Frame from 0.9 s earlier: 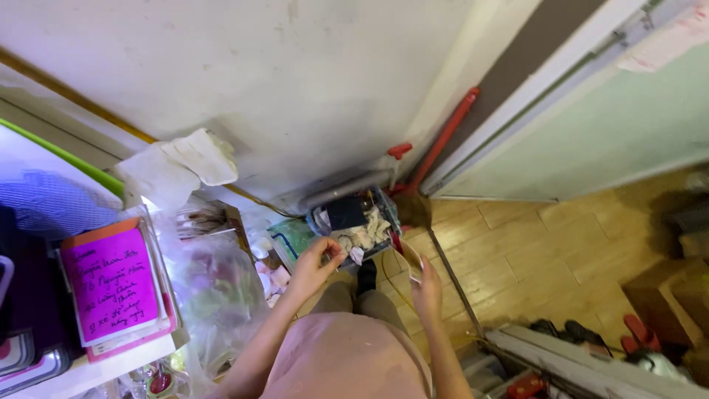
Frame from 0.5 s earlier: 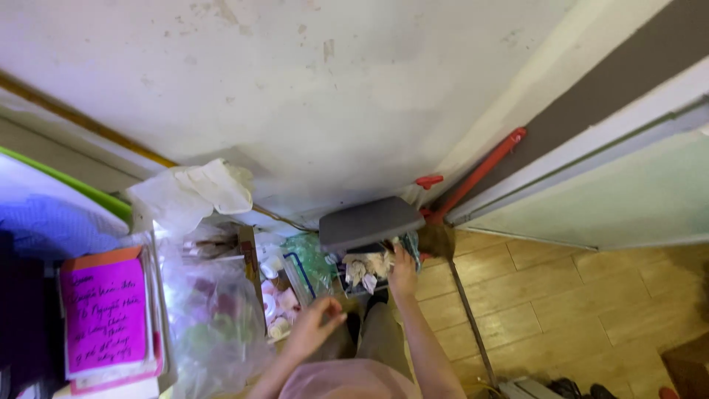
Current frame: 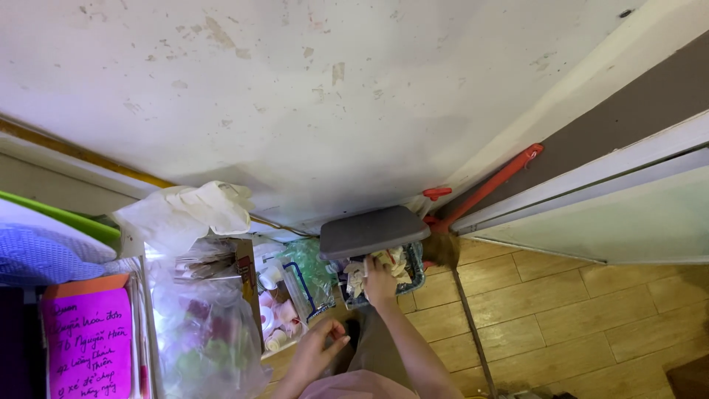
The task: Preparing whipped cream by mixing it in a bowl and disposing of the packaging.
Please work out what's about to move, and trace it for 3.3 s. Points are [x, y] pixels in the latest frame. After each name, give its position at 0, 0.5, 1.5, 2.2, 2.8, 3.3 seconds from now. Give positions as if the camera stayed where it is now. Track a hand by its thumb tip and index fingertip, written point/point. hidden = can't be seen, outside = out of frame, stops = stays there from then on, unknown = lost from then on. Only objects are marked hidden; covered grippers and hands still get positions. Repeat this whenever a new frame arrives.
empty cream packaging: [374, 264] [363, 282] hidden hidden hidden hidden
left hand: [346, 339]/[338, 333] [356, 343]/[349, 336] outside/[400, 390] outside outside outside
right hand: [362, 275]/[370, 255] [365, 294]/[367, 262] outside/[416, 396] outside outside outside

